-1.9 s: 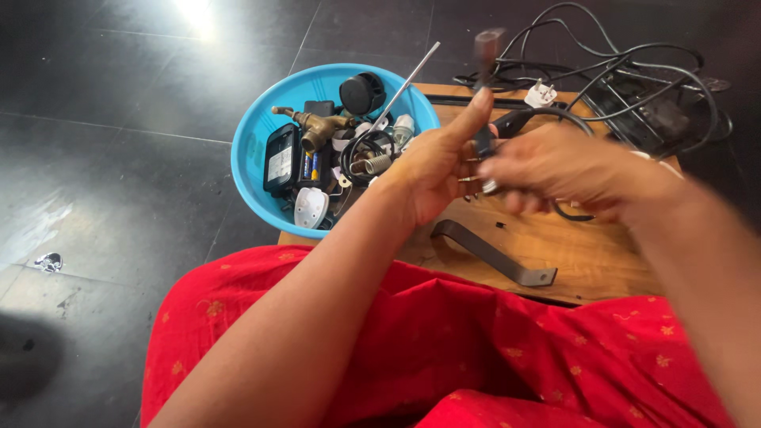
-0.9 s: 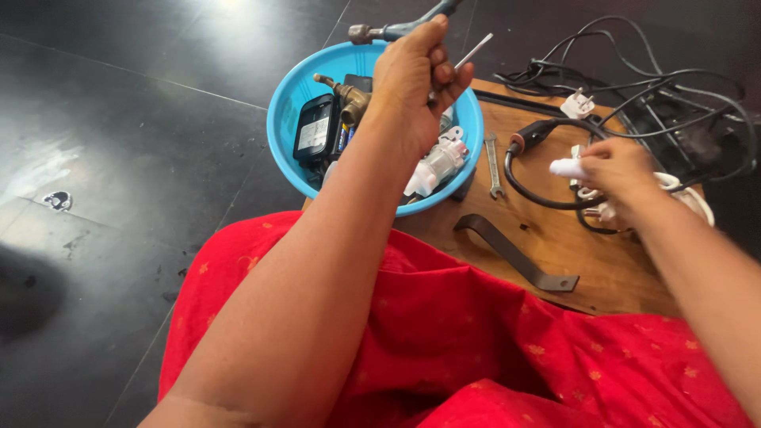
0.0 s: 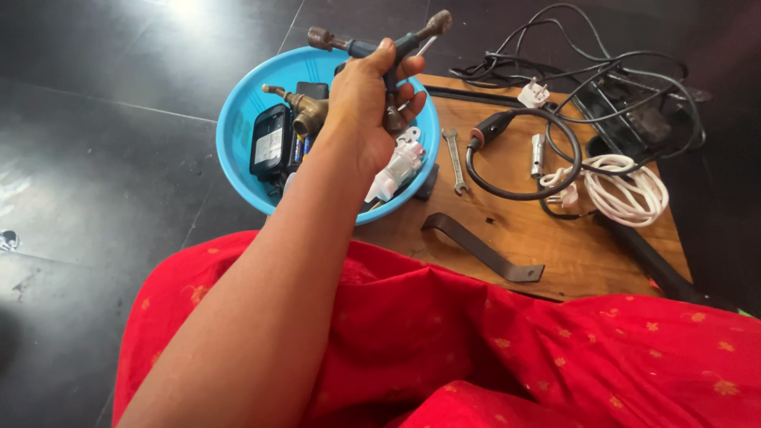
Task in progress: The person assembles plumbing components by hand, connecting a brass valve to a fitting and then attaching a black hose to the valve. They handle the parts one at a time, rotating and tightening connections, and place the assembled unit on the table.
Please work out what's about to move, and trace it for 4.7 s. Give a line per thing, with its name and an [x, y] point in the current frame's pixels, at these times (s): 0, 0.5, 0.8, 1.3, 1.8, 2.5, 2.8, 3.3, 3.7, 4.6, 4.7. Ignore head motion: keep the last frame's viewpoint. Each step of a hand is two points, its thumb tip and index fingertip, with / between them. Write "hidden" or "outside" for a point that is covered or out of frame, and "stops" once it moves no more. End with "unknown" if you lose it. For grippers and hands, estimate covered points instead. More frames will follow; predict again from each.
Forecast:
Y-shaped socket wrench: [388, 55] [404, 58] [421, 64] [393, 76] [416, 79] [476, 68] [470, 114] [455, 134] [460, 144] [445, 166] [442, 168]
large dull tube spanner: hidden hidden hidden [566, 127] [497, 149] [560, 114] [554, 126] [528, 133] [509, 175] [482, 182] [475, 181]
left hand: [389, 43]/[392, 53] [412, 46]/[416, 52] [432, 57]/[431, 56] [402, 46]/[402, 49] [411, 48]/[411, 38] [444, 78]/[474, 21] [476, 84]/[481, 93] [474, 100]/[464, 114] [489, 127]/[470, 152] [466, 127]/[451, 147] [461, 126]/[447, 149]
right hand: [698, 174]/[698, 179] [681, 162]/[679, 172] [574, 149]/[582, 147] [568, 119]/[558, 126] [482, 163]/[496, 143] [548, 127]/[556, 101] [537, 141]/[541, 109] [515, 160]/[520, 128] [496, 168]/[505, 174] [473, 192]/[485, 196] [468, 193]/[485, 189]

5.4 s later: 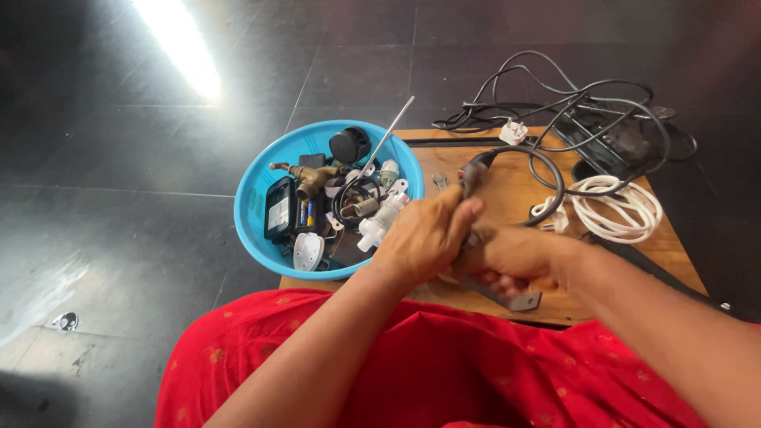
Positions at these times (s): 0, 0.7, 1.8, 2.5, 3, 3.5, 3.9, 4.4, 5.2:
Y-shaped socket wrench: [461, 226] [461, 207] [441, 198] [444, 216] [435, 196] [443, 191] [437, 195] [430, 196] [439, 206]
large dull tube spanner: [478, 241] [481, 223] [486, 203] [482, 231] [488, 214] [485, 215] [478, 221] [471, 214] [465, 226]
black foot pump with pedal: [606, 139] [606, 139] [606, 139] [606, 139] [606, 139] [598, 151] [594, 162] [545, 174] [556, 173]
looped black hose with nozzle: [514, 169] [514, 169] [514, 169] [514, 169] [514, 169] [514, 169] [496, 184] [458, 202] [471, 187]
left hand: [472, 198]/[461, 204] [469, 176]/[456, 183] [449, 166]/[453, 189] [454, 178]/[454, 204] [440, 159]/[446, 187] [452, 157]/[453, 185] [448, 166]/[441, 186] [435, 167]/[436, 189] [454, 177]/[443, 196]
right hand: [459, 256]/[460, 243] [456, 254]/[467, 260] [488, 196]/[493, 209] [461, 248]/[495, 243] [623, 142]/[638, 145] [591, 162]/[612, 165] [583, 188]/[591, 208] [541, 182]/[556, 189] [448, 249]/[460, 247]

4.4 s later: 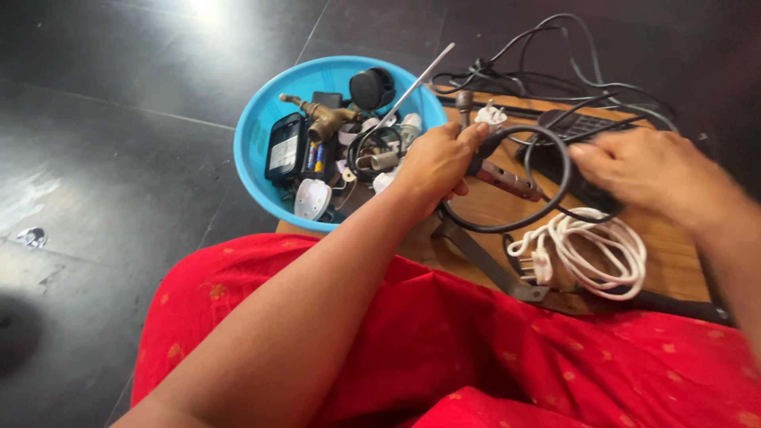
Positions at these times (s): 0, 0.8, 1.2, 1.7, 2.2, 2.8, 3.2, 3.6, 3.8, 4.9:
Y-shaped socket wrench: [468, 157] [482, 167] [477, 157] [527, 172] [471, 187] [471, 170] [473, 171] [450, 148] [432, 136] [453, 145]
large dull tube spanner: [509, 182] [500, 193] [521, 173] [547, 225] [517, 191] [526, 179] [521, 183] [514, 159] [498, 139] [517, 151]
looped black hose with nozzle: [509, 164] [535, 147] [535, 147] [535, 147] [535, 147] [535, 147] [535, 147] [506, 175] [510, 163] [517, 140]
left hand: [483, 125]/[473, 151] [508, 138]/[486, 158] [497, 120]/[492, 146] [547, 152]/[531, 170] [478, 144]/[483, 169] [485, 128]/[487, 153] [489, 128]/[491, 153] [458, 108]/[464, 135] [437, 95]/[440, 125] [457, 104]/[461, 135]
right hand: [581, 162]/[591, 172] [481, 214]/[489, 215] [501, 191]/[530, 174] [523, 212]/[524, 244] [516, 192]/[520, 162] [510, 182]/[524, 172] [503, 199]/[523, 171] [547, 168]/[557, 176] [553, 165]/[554, 169] [563, 148]/[577, 125]

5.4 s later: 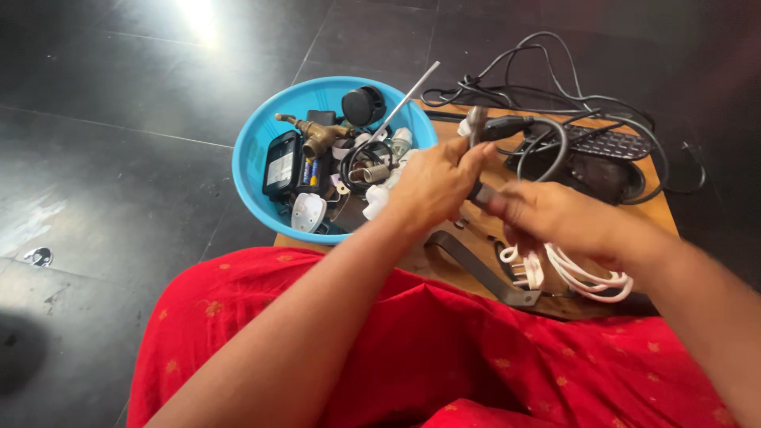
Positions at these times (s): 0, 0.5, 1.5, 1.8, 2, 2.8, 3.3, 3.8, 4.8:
Y-shaped socket wrench: [473, 176] [496, 179] [471, 177] [491, 179] [490, 181] [464, 183] [467, 191] [477, 176] [464, 188]
large dull tube spanner: [502, 204] [541, 223] [502, 191] [528, 211] [506, 207] [490, 203] [496, 199] [503, 194] [487, 199]
left hand: [488, 147]/[477, 163] [509, 151]/[501, 164] [487, 139]/[481, 163] [505, 152]/[494, 171] [505, 155]/[489, 170] [479, 149]/[467, 177] [481, 165]/[471, 193] [490, 140]/[481, 157] [474, 154]/[465, 179]
right hand: [495, 203]/[500, 228] [499, 204]/[493, 212] [493, 209]/[519, 190] [496, 200]/[501, 219] [485, 220]/[505, 201] [476, 224]/[494, 225] [467, 222]/[488, 217] [480, 213]/[504, 202] [487, 207]/[497, 196]

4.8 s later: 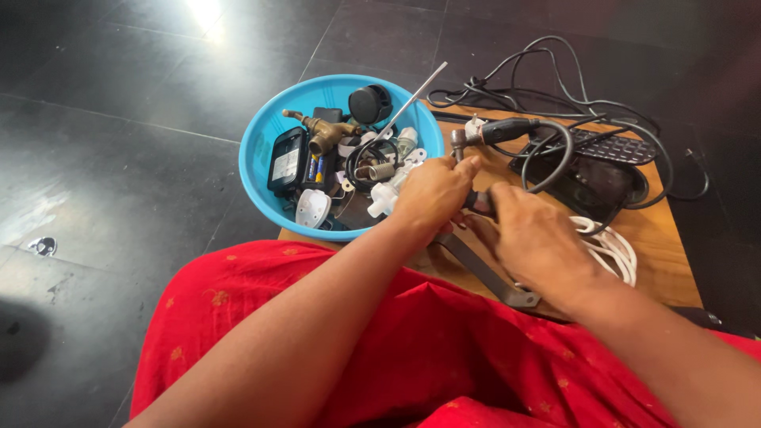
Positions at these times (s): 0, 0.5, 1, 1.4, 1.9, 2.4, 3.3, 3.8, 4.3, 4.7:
Y-shaped socket wrench: [464, 193] [487, 190] [489, 190] [478, 198] [468, 202] [451, 190] [466, 183] [477, 191] [470, 185] [474, 191]
large dull tube spanner: [486, 204] [515, 240] [526, 239] [495, 213] [485, 207] [476, 201] [492, 197] [492, 210] stops
left hand: [475, 159]/[466, 184] [500, 170]/[490, 179] [504, 165]/[492, 177] [499, 166]/[485, 171] [486, 173]/[464, 190] [463, 163]/[461, 183] [479, 163]/[463, 195] [489, 177]/[464, 197] [487, 171]/[463, 193] [489, 179]/[467, 198]
right hand: [486, 212]/[496, 201] [484, 221]/[481, 231] [476, 218]/[481, 234] [463, 230]/[470, 233] [458, 228]/[481, 212] [488, 207]/[489, 201] [490, 203]/[511, 195] [470, 218]/[480, 206] [499, 210]/[502, 194] [484, 225]/[489, 229]

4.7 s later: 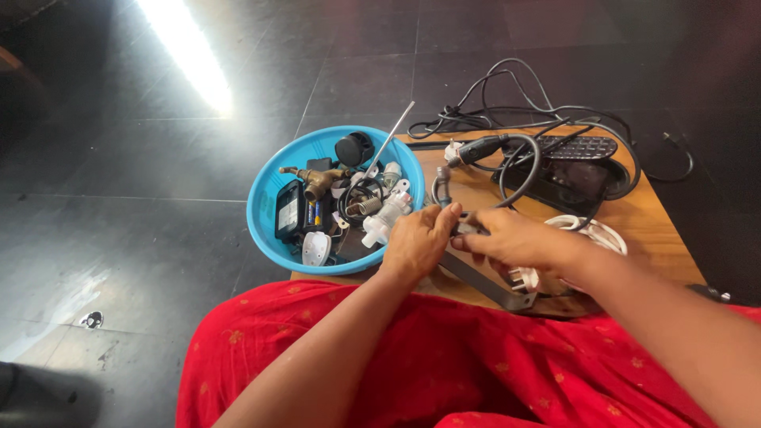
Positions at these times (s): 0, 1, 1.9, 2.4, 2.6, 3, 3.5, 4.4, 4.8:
Y-shaped socket wrench: [447, 216] [446, 201] [463, 194] [443, 174] [454, 200] [463, 201] [460, 216] [469, 186] [450, 203]
large dull tube spanner: [473, 227] [477, 213] [500, 233] [488, 194] [480, 233] [517, 252] [518, 252] [508, 195] [488, 204]
left hand: [455, 204]/[444, 223] [453, 191]/[440, 212] [466, 191]/[455, 203] [444, 162]/[434, 184] [462, 197]/[449, 195] [468, 197]/[457, 199] [473, 208]/[465, 216] [423, 173]/[450, 200] [448, 179]/[463, 202]
right hand: [463, 245]/[471, 247] [468, 235]/[483, 225] [466, 210]/[485, 237] [481, 211]/[496, 214] [461, 248]/[470, 244] [463, 225]/[466, 252] [466, 248]/[471, 257] [491, 207]/[487, 181] [478, 218]/[469, 189]

